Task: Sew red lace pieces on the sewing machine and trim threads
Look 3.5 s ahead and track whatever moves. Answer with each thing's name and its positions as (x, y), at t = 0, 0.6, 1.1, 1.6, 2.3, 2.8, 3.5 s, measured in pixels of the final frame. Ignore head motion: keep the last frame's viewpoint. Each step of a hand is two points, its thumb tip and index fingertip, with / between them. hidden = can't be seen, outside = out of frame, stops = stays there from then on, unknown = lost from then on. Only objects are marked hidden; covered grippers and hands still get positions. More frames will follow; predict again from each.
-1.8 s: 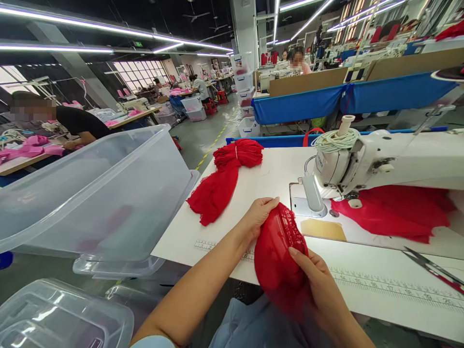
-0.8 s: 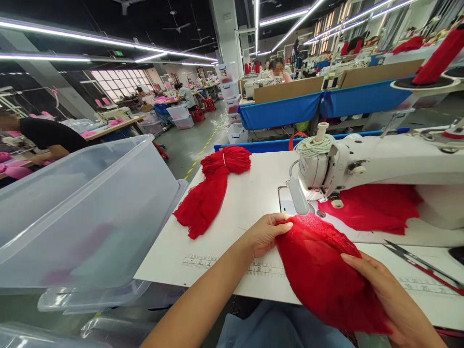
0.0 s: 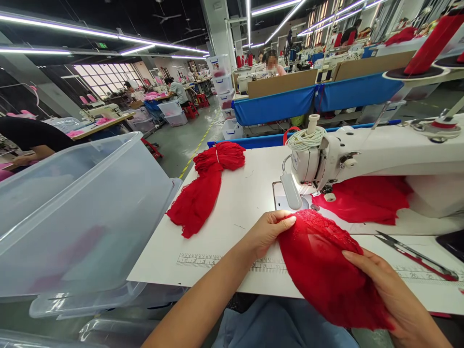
red lace fabric piece: (328, 268) (313, 265) (308, 265) (306, 265) (305, 261) (313, 256) (299, 262)
left hand: (302, 219)/(304, 225) (301, 219)/(306, 224) (300, 219)/(308, 220) (299, 219)/(307, 220) (297, 215)/(305, 219) (287, 207)/(289, 212) (279, 206)/(279, 216)
right hand: (337, 247)/(332, 246) (332, 235)/(331, 229) (302, 216)/(299, 226) (300, 216)/(295, 221) (292, 218)/(291, 218) (315, 239)/(319, 233) (313, 237)/(300, 231)

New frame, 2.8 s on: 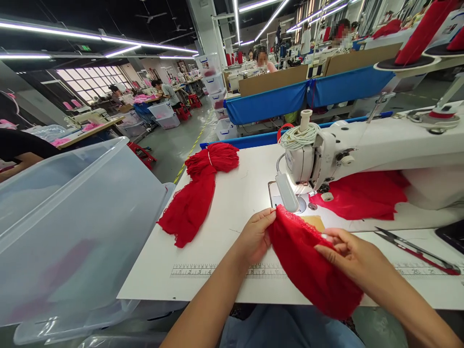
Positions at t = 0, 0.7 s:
red lace fabric piece: (313, 261) (299, 270)
left hand: (283, 211)/(286, 215) (275, 210)/(276, 220)
right hand: (315, 242)/(318, 234) (312, 243)/(298, 236)

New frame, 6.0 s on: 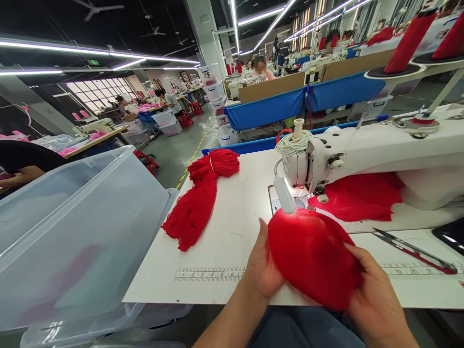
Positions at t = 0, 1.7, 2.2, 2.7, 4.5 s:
red lace fabric piece: (314, 257) (277, 236) (262, 236) (269, 229) (275, 230)
left hand: (275, 223)/(298, 226) (272, 203)/(269, 210) unknown
right hand: (333, 242)/(333, 241) (277, 227)/(277, 224) (260, 247)/(266, 248) (274, 234)/(278, 237) (278, 240)/(283, 241)

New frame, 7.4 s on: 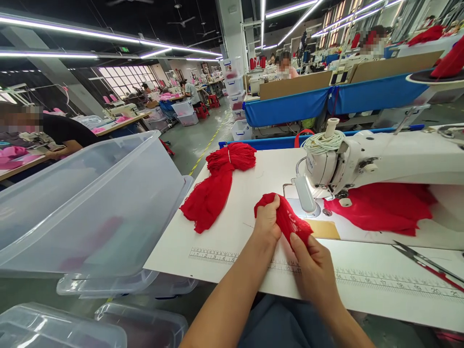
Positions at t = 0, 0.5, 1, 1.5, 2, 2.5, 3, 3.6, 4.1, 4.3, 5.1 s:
red lace fabric piece: (288, 218) (300, 228) (302, 227) (300, 225) (294, 225) (300, 237) (303, 277) (318, 269) (313, 264) stops
left hand: (279, 194)/(275, 201) (287, 206)/(286, 206) (286, 207)/(286, 206) (300, 209)/(296, 211) (289, 207)/(286, 209) (334, 296)/(327, 284) (314, 244)/(301, 243) (322, 227)/(321, 230) (315, 219)/(317, 229) (313, 217)/(312, 228) (308, 213)/(304, 225)
right hand: (289, 232)/(293, 250) (321, 231)/(321, 236) (327, 233)/(330, 229) (321, 228)/(318, 231) (302, 235)/(311, 258) (328, 221)/(326, 234) (310, 240)/(300, 227) (322, 228)/(318, 227) (318, 223)/(316, 229) (319, 222)/(317, 227) (318, 225)/(318, 235)

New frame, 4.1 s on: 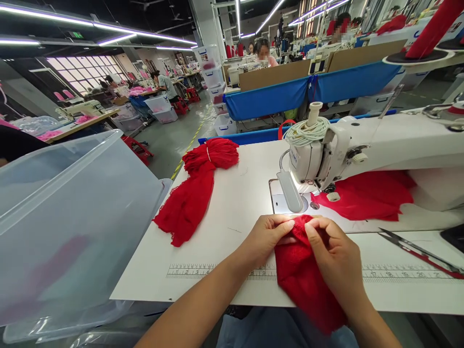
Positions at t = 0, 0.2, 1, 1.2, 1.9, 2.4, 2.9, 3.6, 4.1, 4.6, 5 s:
red lace fabric piece: (304, 274) (303, 273) (306, 272) (307, 274) (304, 271) (309, 268) (310, 268) (306, 270) (304, 274) (309, 271) (306, 261)
red-handled thread snips: (419, 251) (419, 251) (419, 251) (419, 251) (419, 251) (419, 251) (380, 252) (314, 231) (315, 245) (385, 254) (330, 235)
left hand: (304, 222)/(306, 231) (301, 220)/(301, 230) (296, 215)/(292, 227) (300, 219)/(297, 229) (289, 211)/(278, 225) (294, 216)/(286, 227) (297, 215)/(288, 229) (295, 216)/(290, 229) (298, 217)/(292, 229) (301, 224)/(292, 226) (295, 215)/(286, 226)
right hand: (307, 224)/(306, 230) (309, 223)/(306, 228) (308, 228)/(308, 238) (302, 223)/(302, 216) (313, 233)/(311, 241) unknown

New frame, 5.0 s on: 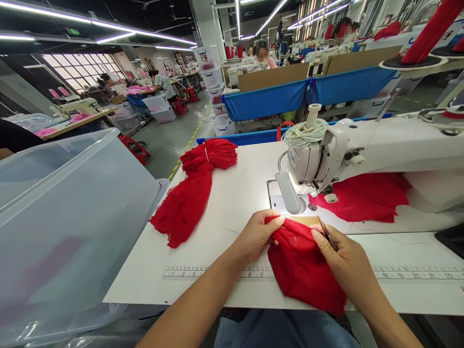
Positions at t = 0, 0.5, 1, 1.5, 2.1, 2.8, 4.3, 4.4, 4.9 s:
red lace fabric piece: (304, 263) (299, 260) (298, 260) (296, 261) (295, 264) (295, 265) (298, 268) stops
red-handled thread snips: (328, 237) (327, 238) (317, 236) (317, 236) (317, 239) (315, 239) (324, 236) (323, 234) (323, 232)
left hand: (293, 216)/(285, 227) (299, 223)/(293, 227) (301, 225)/(298, 227) (302, 227)/(297, 229) (299, 226)/(296, 230) (300, 226)/(297, 229) (305, 231)/(301, 237) (307, 232)/(301, 238) (304, 229)/(297, 234)
right hand: (313, 230)/(310, 238) (315, 238)/(314, 220) (313, 236)/(315, 232) (308, 236)/(311, 233) (309, 238)/(313, 236) (306, 236)/(308, 233) (309, 228)/(308, 231) (308, 228)/(309, 234) (307, 227)/(307, 236)

